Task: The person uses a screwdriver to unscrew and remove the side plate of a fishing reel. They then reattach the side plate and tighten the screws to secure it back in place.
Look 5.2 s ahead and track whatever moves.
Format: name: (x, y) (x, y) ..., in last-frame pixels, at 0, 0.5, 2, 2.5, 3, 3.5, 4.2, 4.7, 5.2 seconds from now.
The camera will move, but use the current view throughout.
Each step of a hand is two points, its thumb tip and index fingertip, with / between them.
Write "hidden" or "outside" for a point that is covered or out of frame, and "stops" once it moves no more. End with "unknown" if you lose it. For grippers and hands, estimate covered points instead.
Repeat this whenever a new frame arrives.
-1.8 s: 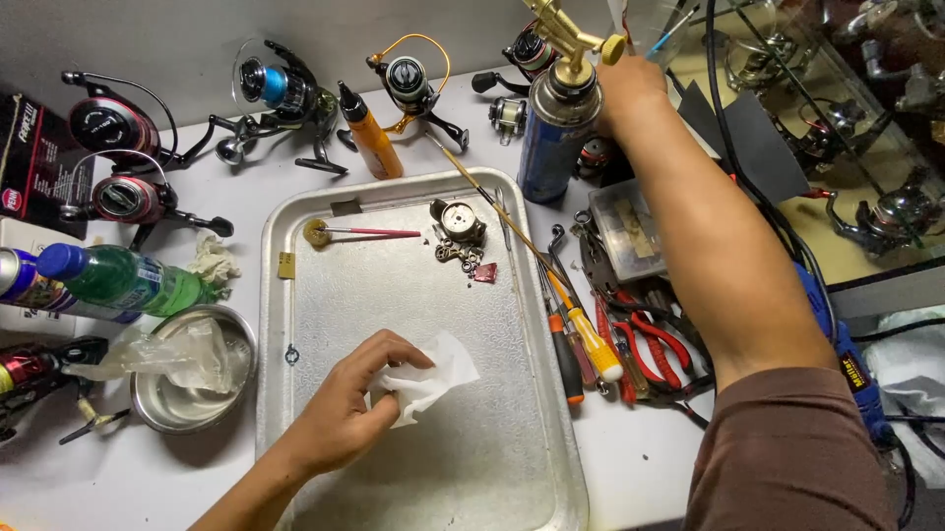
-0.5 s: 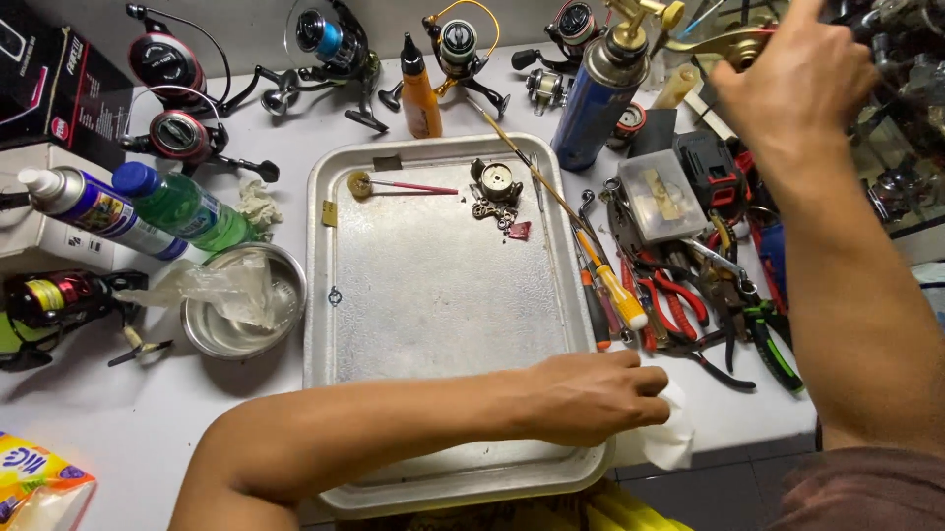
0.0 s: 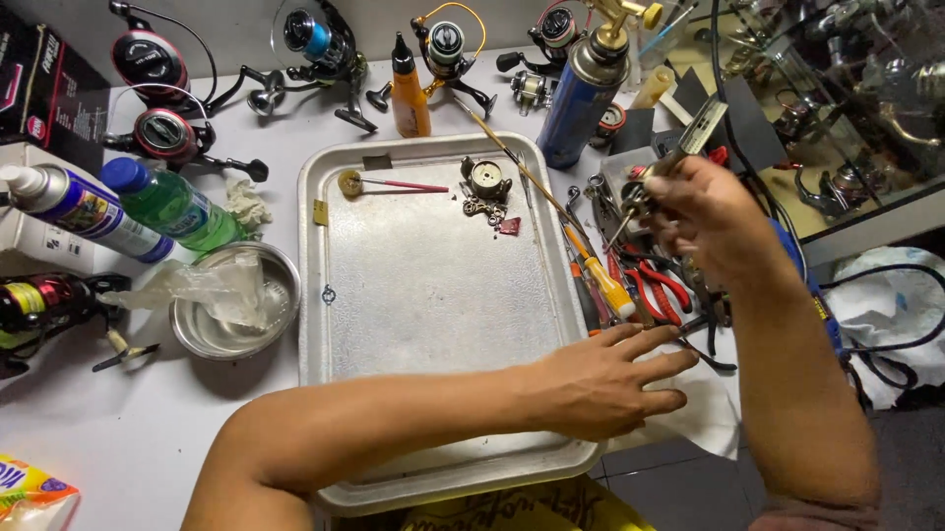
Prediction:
white paper tissue: (691, 413) (691, 413) (743, 281) (659, 213) stops
gold fishing reel body: (650, 192) (539, 207) (366, 297) (376, 301) (378, 308) (369, 302) (357, 318) (349, 307) (360, 293)
yellow and orange screwdriver: (607, 282) (607, 282) (607, 282) (598, 273) (634, 274) (725, 248) (507, 251) (509, 263) (506, 265)
curved red reel cover: hidden hidden hidden hidden hidden hidden (339, 340) (333, 326) (344, 317)
left hand: (641, 424)/(675, 396) (552, 376)/(549, 355) (370, 332)/(381, 266) (397, 334)/(379, 271) (404, 338)/(375, 276) (383, 321)/(377, 257) (334, 282)/(399, 275) (324, 270)/(389, 274) (362, 298)/(393, 261)
right hand: (650, 187)/(649, 180) (548, 189)/(532, 199) (757, 297)/(775, 273) (602, 285)/(624, 267) (629, 292)/(653, 272) (731, 271)/(713, 235) (494, 268)/(490, 243) stops

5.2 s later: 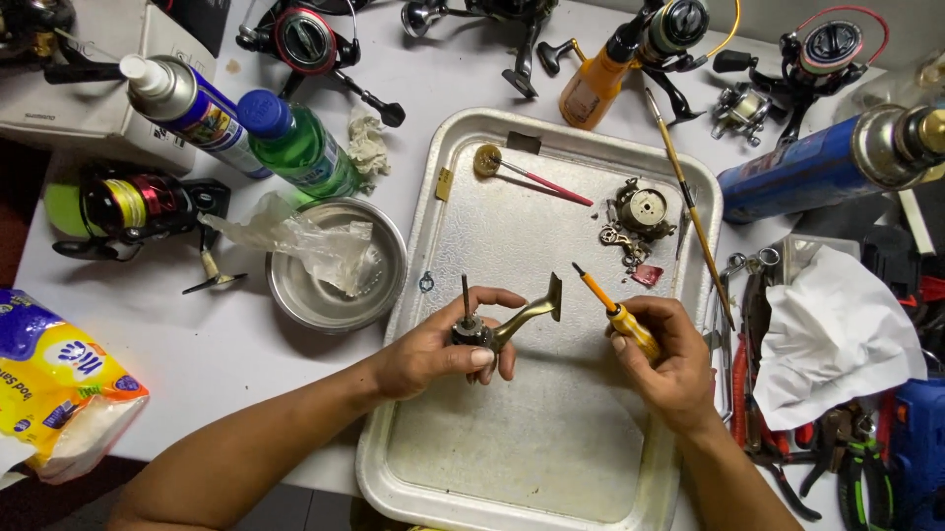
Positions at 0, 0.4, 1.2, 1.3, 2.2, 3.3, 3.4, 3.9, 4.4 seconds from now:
gold fishing reel body: (478, 339) (472, 331) (479, 327) (483, 324) (500, 348) (478, 319) stops
yellow and orange screwdriver: (623, 320) (624, 325) (621, 312) (615, 319) (611, 325) (591, 361) (590, 361) stops
curved red reel cover: (453, 358) (466, 354) (472, 352) (480, 349) hidden (495, 336) stops
left hand: (485, 357)/(520, 304) (454, 291)/(516, 287) (452, 274)/(516, 285) (454, 275)/(515, 277) (492, 382)/(525, 287) (445, 329)/(473, 235) (449, 334)/(467, 230) (459, 335)/(480, 244) (457, 336)/(485, 250)
right hand: (619, 341)/(627, 306) (622, 344)/(637, 311) (622, 337)/(624, 307) (612, 344)/(617, 315) (621, 357)/(624, 325) (604, 402)/(597, 370) (601, 396)/(594, 365) (597, 389)/(590, 359) (600, 389)/(590, 357)

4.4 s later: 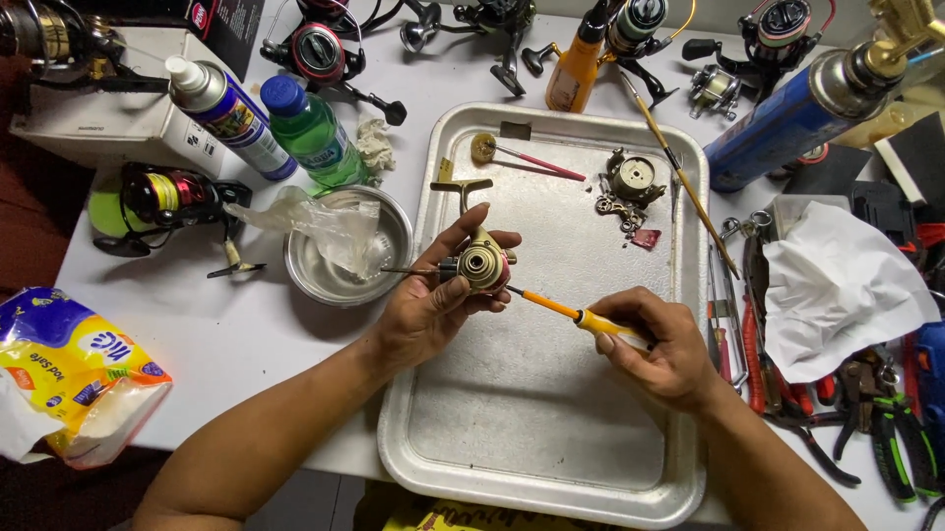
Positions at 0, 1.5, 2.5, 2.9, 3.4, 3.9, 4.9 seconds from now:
left hand: (462, 278)/(484, 206) (482, 281)/(472, 205) (488, 280)/(481, 209) (483, 277)/(476, 204) stops
right hand: (605, 337)/(594, 310) (583, 330)/(580, 323) (584, 329)/(575, 308) (586, 348)/(597, 280) (581, 332)/(573, 315) (598, 344)/(606, 279) (605, 302)/(570, 314)

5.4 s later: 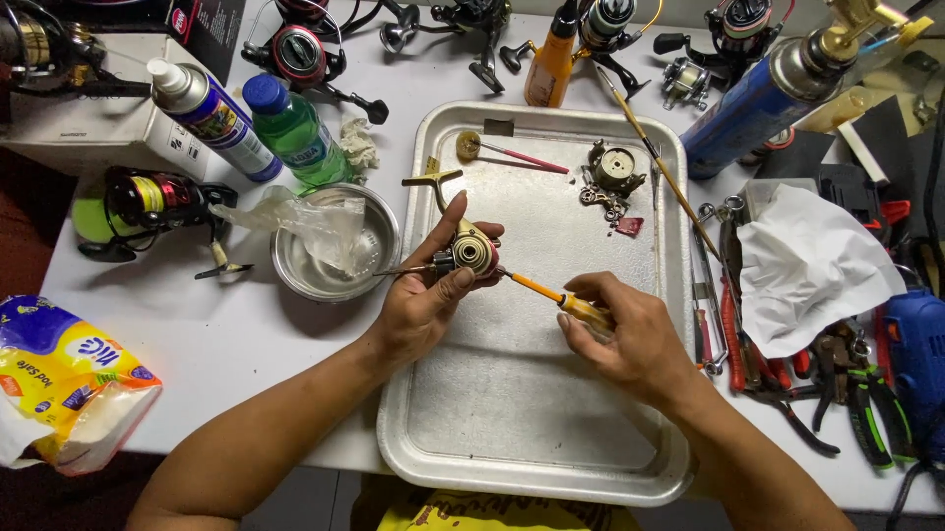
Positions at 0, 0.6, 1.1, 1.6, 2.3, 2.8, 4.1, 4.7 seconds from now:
gold fishing reel body: (471, 252) (471, 249) (477, 254) (484, 261) (490, 268) (477, 261) (392, 220) (341, 201)
yellow and orange screwdriver: (573, 305) (569, 299) (573, 303) (573, 305) (571, 308) (588, 303) (490, 293) (444, 240)
curved red reel cover: (492, 263) (492, 259) (497, 264) (504, 271) (511, 278) (497, 269) (416, 236) (369, 216)
left hand: (469, 270)/(460, 197) (470, 266)/(463, 195) (477, 273)/(470, 201) (486, 280)/(481, 207) (495, 290)/(491, 213) (476, 272)/(478, 207) (381, 247)/(347, 142) (329, 235)/(274, 117)
right hand: (560, 320)/(569, 286) (571, 309)/(565, 297) (560, 309)/(558, 292) (560, 310)/(561, 298) (565, 306)/(560, 302) (569, 303)/(559, 279) (477, 300)/(473, 293) (435, 247)/(428, 243)

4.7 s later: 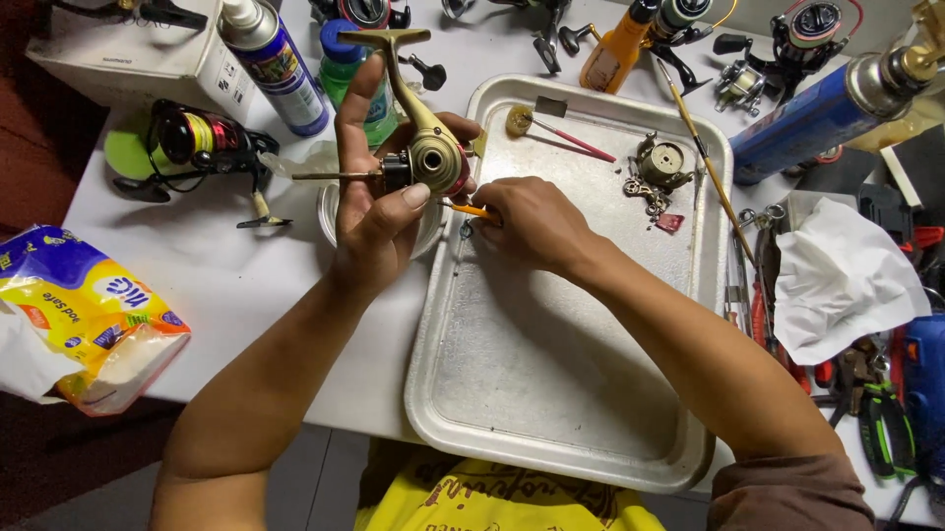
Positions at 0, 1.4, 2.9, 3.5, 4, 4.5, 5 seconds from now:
gold fishing reel body: (433, 159) (455, 173) (609, 287) (582, 296) (594, 300) (585, 288) (580, 287)
yellow and orange screwdriver: (495, 217) (583, 78) (673, 315) (662, 339) (698, 352) (712, 300) (698, 303)
curved red reel cover: (459, 178) (481, 188) (643, 305) (633, 307) (661, 305) (646, 292) (638, 308)
left hand: (423, 193)/(374, 63) (442, 200)/(415, 82) (574, 283)/(615, 258) (593, 325)/(617, 275) (605, 316)/(621, 277) (591, 329)/(606, 275) (579, 320)/(598, 270)
right hand: (486, 223)/(477, 218) (561, 80)/(581, 84) (634, 315)/(637, 305) (630, 313)/(632, 304) (657, 313)/(653, 298) (662, 291)/(654, 276) (654, 314)/(640, 293)

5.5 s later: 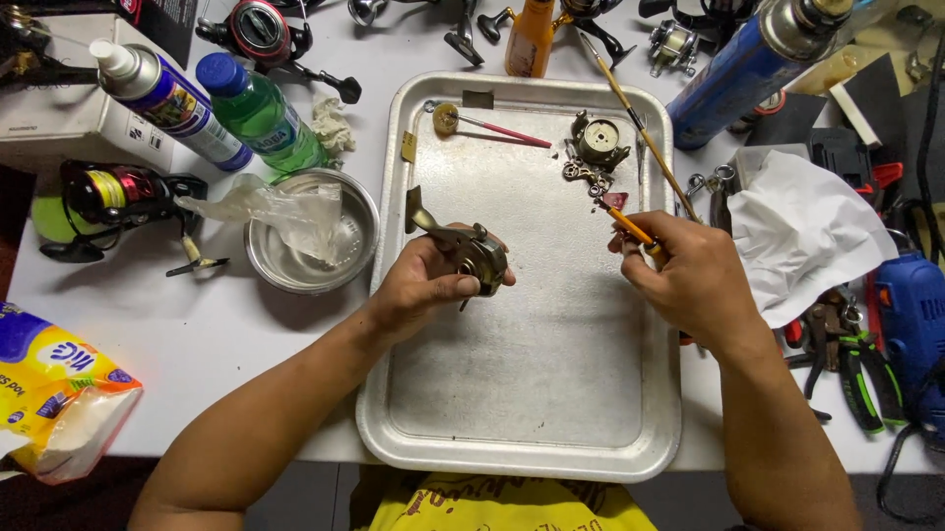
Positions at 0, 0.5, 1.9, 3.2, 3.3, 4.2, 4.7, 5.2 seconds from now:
gold fishing reel body: (478, 260) (489, 270) (549, 317) (495, 274) (492, 272) (481, 257) (470, 261) (464, 272)
yellow and orange screwdriver: (650, 245) (646, 247) (606, 292) (578, 273) (578, 275) (573, 277) stops
left hand: (483, 289)/(502, 247) (490, 303)/(504, 264) (419, 254)/(539, 265) (506, 307)/(512, 250) (506, 305)/(512, 245) (495, 291)/(491, 228) (468, 290)/(499, 231) (442, 295)/(501, 232)
right hand: (627, 250)/(621, 229) (631, 260)/(641, 241) (577, 300)/(564, 289) (570, 288)/(550, 237) (571, 295)/(559, 245) (574, 297)/(558, 259) (578, 298)/(560, 262) (571, 301)/(555, 267)

